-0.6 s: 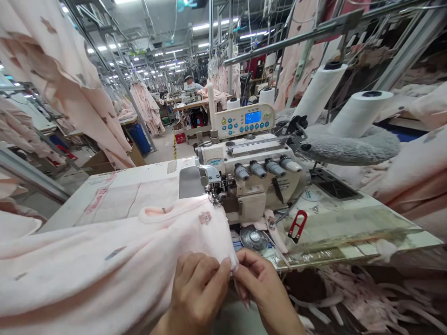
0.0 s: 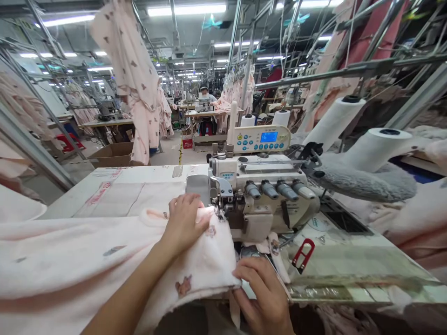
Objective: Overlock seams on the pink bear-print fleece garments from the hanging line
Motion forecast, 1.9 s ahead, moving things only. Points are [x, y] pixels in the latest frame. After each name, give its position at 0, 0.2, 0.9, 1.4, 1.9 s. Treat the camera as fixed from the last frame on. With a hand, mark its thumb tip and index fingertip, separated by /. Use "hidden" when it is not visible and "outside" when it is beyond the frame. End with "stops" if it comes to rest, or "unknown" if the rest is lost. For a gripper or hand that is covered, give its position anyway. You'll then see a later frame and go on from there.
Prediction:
pink bear-print fleece garment: [126, 265] [127, 261] [119, 246] [74, 279] [81, 297]
left hand: [205, 213]/[202, 209] [203, 209]/[203, 207] [201, 181]/[199, 177] [169, 215]/[165, 211] [220, 268]/[213, 278]
right hand: [243, 277]/[235, 277] [242, 264]/[234, 265] [235, 234]/[230, 230] [209, 258]/[205, 263] [238, 255]/[239, 269]

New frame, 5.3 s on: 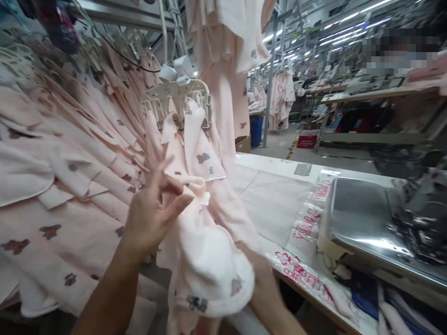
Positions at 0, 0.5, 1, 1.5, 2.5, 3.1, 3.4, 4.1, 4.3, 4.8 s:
pink bear-print fleece garment: [206, 242] [238, 218] [258, 221] [245, 198] [259, 205] [252, 205] [249, 205] [254, 203] [251, 203] [246, 202]
left hand: [196, 198]/[179, 156] [333, 140]/[340, 141] [300, 127]/[297, 134] [402, 247]/[397, 248] [408, 235]/[411, 241] [409, 233]/[409, 238] [411, 233]/[405, 236] [415, 272]/outside [404, 262]/outside [414, 311]/[444, 307]

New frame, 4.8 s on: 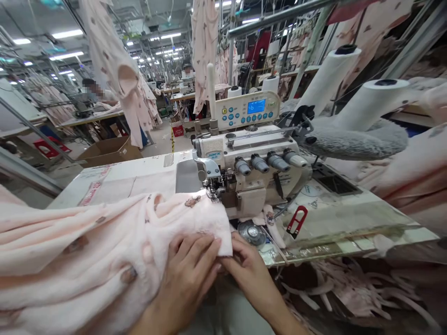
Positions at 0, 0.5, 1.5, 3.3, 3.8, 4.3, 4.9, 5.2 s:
pink bear-print fleece garment: [98, 256] [100, 262] [97, 245] [1, 275] stops
left hand: [216, 260]/[222, 243] [216, 270]/[222, 263] [193, 190]/[193, 188] [93, 275]/[106, 256] unknown
right hand: [220, 254]/[218, 260] [231, 256]/[233, 275] [233, 233]/[222, 230] [248, 262]/[246, 234] unknown

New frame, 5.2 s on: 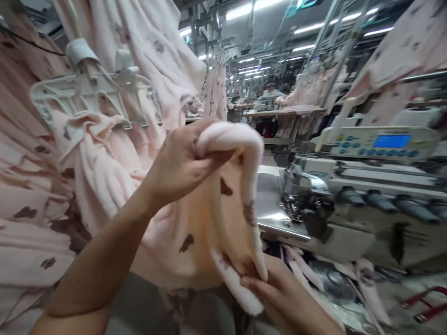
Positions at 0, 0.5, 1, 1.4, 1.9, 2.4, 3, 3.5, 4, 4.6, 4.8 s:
pink bear-print fleece garment: [182, 228] [185, 222] [176, 224] [176, 220] [176, 219] [169, 223] [171, 221] stops
left hand: [235, 153]/[233, 142] [220, 155]/[221, 153] [288, 217]/[288, 218] [287, 209]/[287, 213] [285, 206]/[286, 210] [281, 262]/[299, 259] [326, 278]/[326, 277] [309, 243]/[316, 229] [300, 264]/[309, 266] [302, 270]/[317, 269] [310, 274]/[321, 276]
right hand: [243, 272]/[238, 263] [312, 236]/[306, 234] [314, 221]/[311, 231] [318, 219]/[311, 221] [318, 216]/[314, 218] [299, 253]/[292, 249] [311, 254]/[304, 272] [312, 249]/[298, 257] [304, 266]/[292, 267] [312, 274]/[286, 270] [332, 278]/[324, 258]

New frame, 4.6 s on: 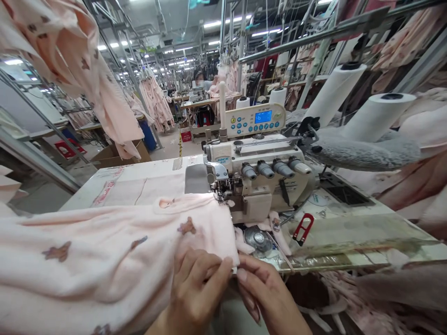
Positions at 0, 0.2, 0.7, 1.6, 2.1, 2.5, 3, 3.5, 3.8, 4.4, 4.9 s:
pink bear-print fleece garment: [105, 261] [106, 259] [108, 254] [101, 241] [88, 277] [74, 274] outside stops
pink bear-print fleece garment: hidden hidden hidden hidden hidden hidden hidden [1, 312] [9, 303] [36, 328] [103, 260]
left hand: [221, 266]/[230, 260] [225, 270]/[234, 266] [203, 194]/[203, 192] [191, 164]/[188, 164] [208, 257]/[203, 267] [145, 242]/[149, 229] unknown
right hand: [231, 264]/[216, 267] [245, 257]/[235, 243] [242, 245]/[231, 243] [224, 239]/[217, 234] [218, 226]/[217, 240] [254, 259]/[251, 231] unknown

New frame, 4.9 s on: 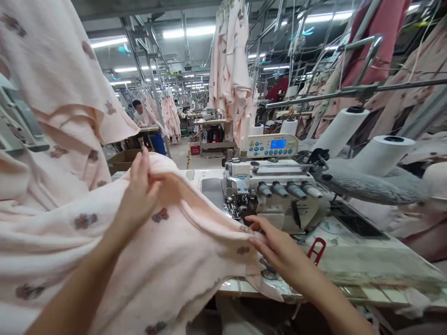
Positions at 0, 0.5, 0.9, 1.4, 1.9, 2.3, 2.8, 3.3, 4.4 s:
pink bear-print fleece garment: [140, 251] [133, 253] [135, 247] [149, 241] [157, 239] [152, 251] [157, 247] [173, 239] [157, 237]
left hand: [166, 182]/[166, 166] [232, 224]/[230, 228] [232, 220]/[231, 225] [231, 215]/[231, 221] [230, 230]/[234, 218] [235, 267]/[243, 266] [244, 233]/[246, 221] [239, 272]/[246, 258] [224, 204]/[222, 205]
right hand: [255, 233]/[247, 222] [247, 228]/[243, 234] [247, 219]/[249, 226] [250, 216]/[249, 217] [257, 230]/[257, 217] [243, 255]/[235, 263] [250, 254]/[246, 271] [250, 255]/[241, 257] [264, 256]/[253, 256]

